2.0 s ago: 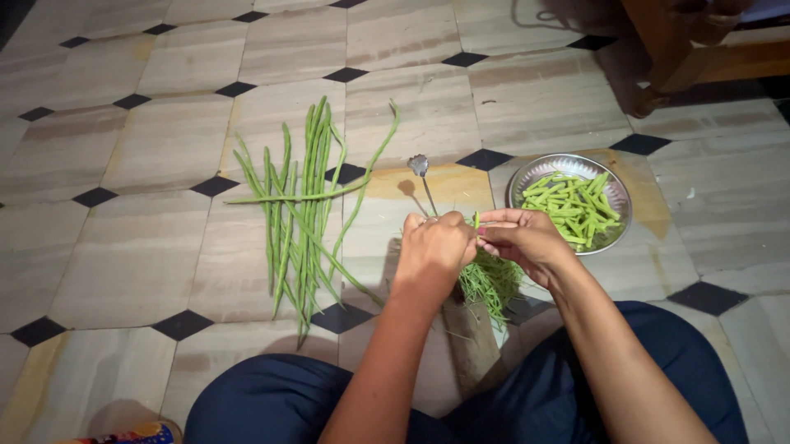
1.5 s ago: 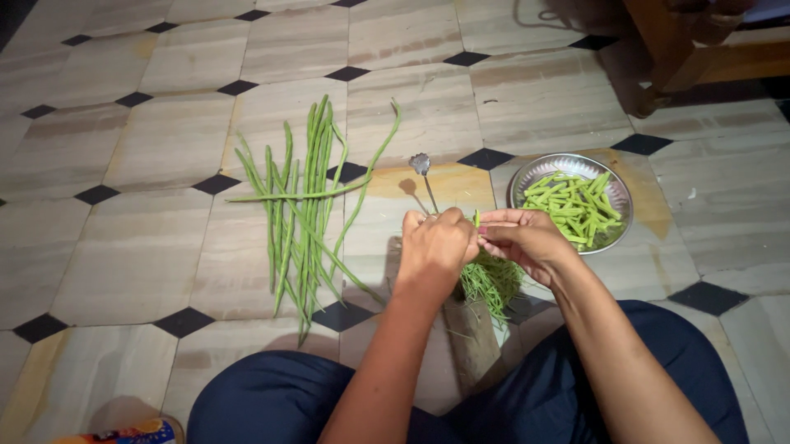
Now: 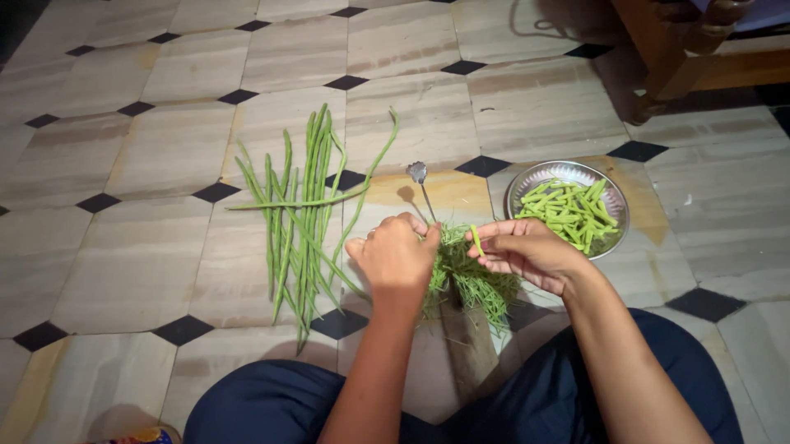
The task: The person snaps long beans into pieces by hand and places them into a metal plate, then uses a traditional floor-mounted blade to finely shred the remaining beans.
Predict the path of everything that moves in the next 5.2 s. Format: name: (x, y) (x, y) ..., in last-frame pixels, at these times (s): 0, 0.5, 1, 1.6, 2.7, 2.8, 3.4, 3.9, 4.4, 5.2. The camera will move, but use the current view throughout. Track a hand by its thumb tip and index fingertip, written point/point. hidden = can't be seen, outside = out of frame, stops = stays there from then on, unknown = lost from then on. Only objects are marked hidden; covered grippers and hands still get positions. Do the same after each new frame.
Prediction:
long green bean pod: (327, 260) (327, 260) (327, 260) (299, 245) (308, 190) (290, 194) (249, 214) (275, 208) (280, 209) (284, 211)
pile of green bean shreds: (472, 274) (472, 274) (472, 274) (472, 274) (472, 274) (472, 274) (445, 282) (443, 264) (456, 260) (456, 260)
left hand: (436, 228)/(421, 237) (438, 262)/(419, 262) (435, 269)/(413, 267) (373, 258)/(368, 272) (298, 196)/(311, 187) (279, 208)/(302, 200) (234, 278)/(260, 274) (259, 265)/(285, 263) (264, 262)/(290, 262) (264, 261)/(293, 260)
right hand: (487, 242)/(472, 239) (568, 218)/(571, 208) (591, 213)/(603, 215) (577, 238)/(582, 224) (559, 234)/(554, 228) (552, 238)/(546, 232) (474, 299)/(455, 263) (483, 242)/(481, 226) (482, 321)/(470, 319) (479, 339)/(478, 331)

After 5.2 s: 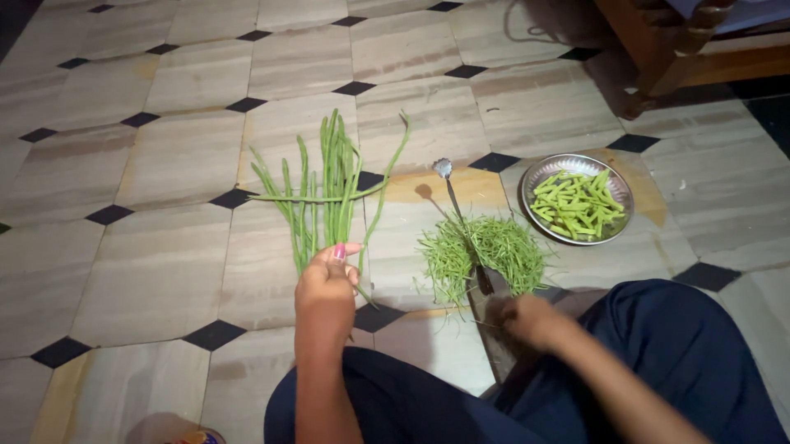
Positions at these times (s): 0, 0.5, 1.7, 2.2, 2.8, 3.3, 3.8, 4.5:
long green bean pod: (344, 205) (342, 210) (351, 206) (352, 196) (360, 193) stops
left hand: (337, 249)/(357, 249) (337, 255)/(358, 251) (343, 253)/(363, 252) (345, 246)/(365, 246) (353, 251)/(372, 249) (362, 244)/(377, 245) (358, 251)/(377, 246) (356, 248)/(374, 245)
right hand: (509, 323)/(505, 316) (427, 342)/(462, 293) (435, 344)/(426, 356) (415, 275)/(401, 266) (391, 235)/(390, 216) (379, 198)/(396, 176) (374, 214)/(402, 187) (386, 239)/(414, 206)

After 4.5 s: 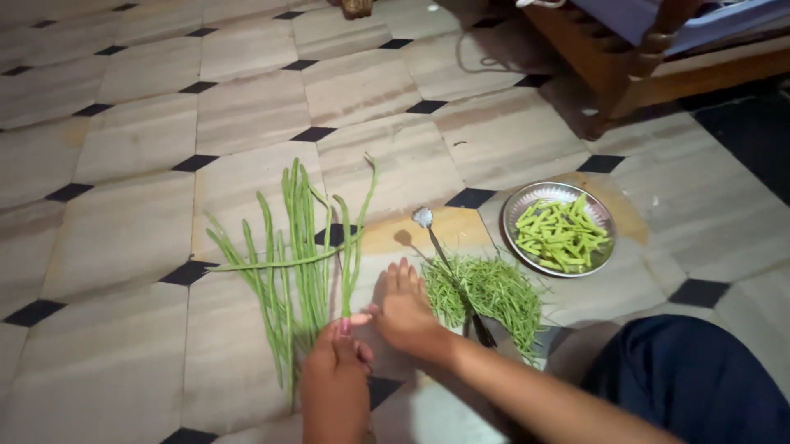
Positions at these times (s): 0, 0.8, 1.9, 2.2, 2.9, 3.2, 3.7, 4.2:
long green bean pod: (347, 265) (343, 288) hidden hidden hidden (357, 300) (383, 300) (385, 291)
pile of green bean shreds: (485, 296) (485, 296) (485, 296) (485, 296) (485, 296) (485, 296) (480, 288) (475, 269)
metal plate of bean pieces: (558, 228) (549, 200) (562, 194) stops
left hand: (345, 330)/(364, 321) (333, 359)/(353, 352) unknown
right hand: (372, 303)/(398, 260) (570, 281)/(571, 280) (556, 177)/(559, 177) (536, 166)/(544, 165) (510, 196)/(514, 194) (547, 288)/(541, 267) (527, 343)/(541, 277) (510, 291)/(528, 234)

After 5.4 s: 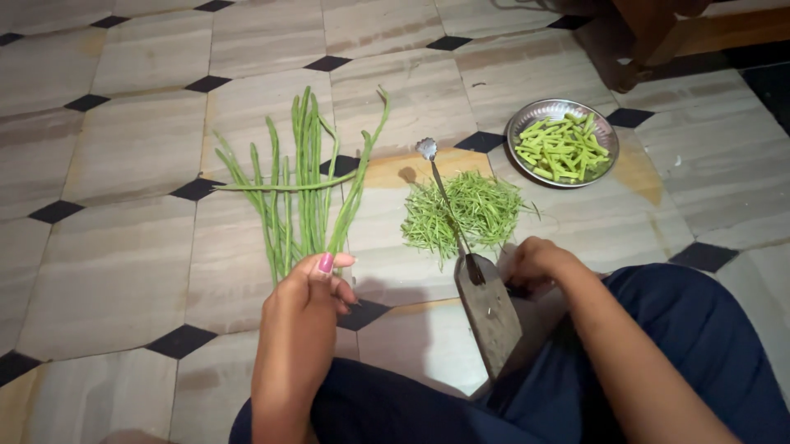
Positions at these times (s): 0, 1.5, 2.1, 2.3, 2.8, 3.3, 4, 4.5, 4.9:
right hand: (513, 280)/(520, 281) (495, 245)/(481, 248) (497, 312)/(488, 328) (506, 257)/(494, 262) (502, 273)/(498, 277) (497, 304)/(513, 296) (487, 254)/(486, 253) (496, 274)/(505, 262) (503, 304)/(519, 298)

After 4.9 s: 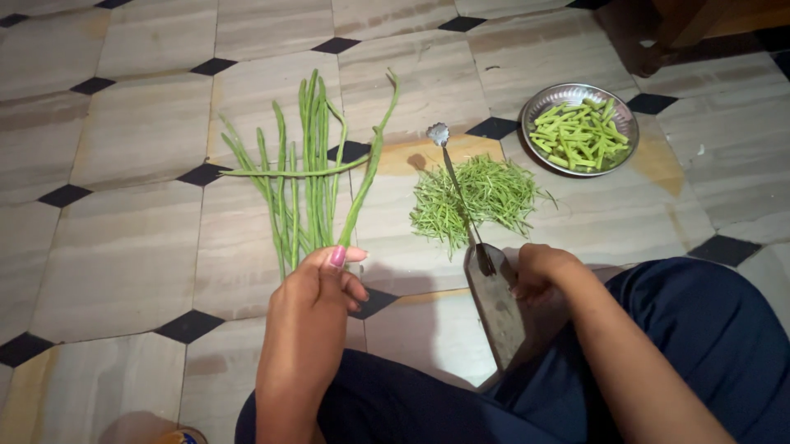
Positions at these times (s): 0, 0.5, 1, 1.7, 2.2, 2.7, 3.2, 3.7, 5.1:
pile of green bean shreds: (474, 197) (474, 197) (474, 197) (463, 197) (471, 196) (471, 191) (473, 190) (473, 190) (477, 181)
left hand: (334, 257)/(361, 262) (335, 253)/(362, 263) (336, 255)/(362, 261) (334, 256)/(363, 257) (333, 258)/(361, 255) (335, 249)/(362, 246) (336, 246)/(361, 247) (340, 256)/(361, 260) (340, 264)/(362, 265)
right hand: (515, 296)/(532, 291) (515, 296)/(528, 294) (519, 292)/(532, 287) (509, 195)/(519, 187) (476, 251)/(474, 245) (460, 234)/(456, 228) (474, 312)/(480, 305) (453, 286)/(451, 268) (392, 252)/(409, 210)

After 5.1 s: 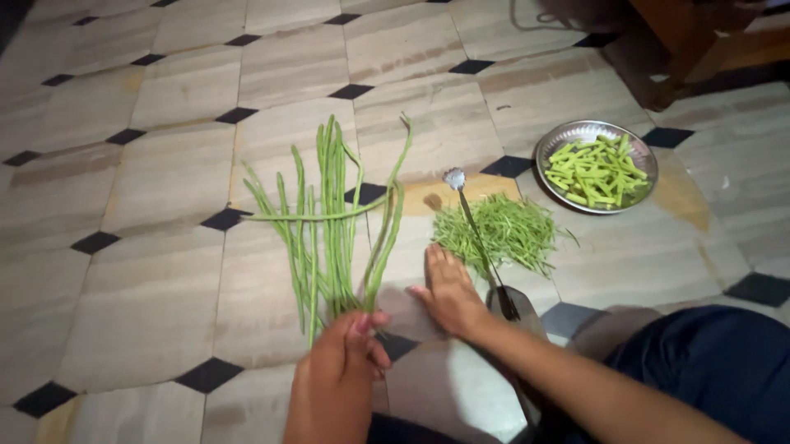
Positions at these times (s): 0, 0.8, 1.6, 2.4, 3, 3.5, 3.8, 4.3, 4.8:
long green bean pod: (385, 253) (379, 255) (391, 203) (409, 192) (401, 188) stops
pile of green bean shreds: (496, 232) (513, 239) (496, 231) (490, 227) (498, 217) (503, 213) (503, 212) (504, 216) (498, 219)
left hand: (361, 320)/(381, 319) (355, 310)/(376, 317) (435, 247)/(443, 248) (461, 241)/(467, 237) (439, 228)/(451, 228) (451, 234)/(460, 233) (444, 234)/(456, 233) stops
right hand: (409, 295)/(425, 252) (507, 241)/(496, 226) (508, 221)/(515, 207) (488, 237)/(483, 209) (519, 214)/(521, 184) (507, 249)/(478, 226) (515, 241)/(496, 216) (494, 250)/(474, 227) (514, 226)/(495, 223)

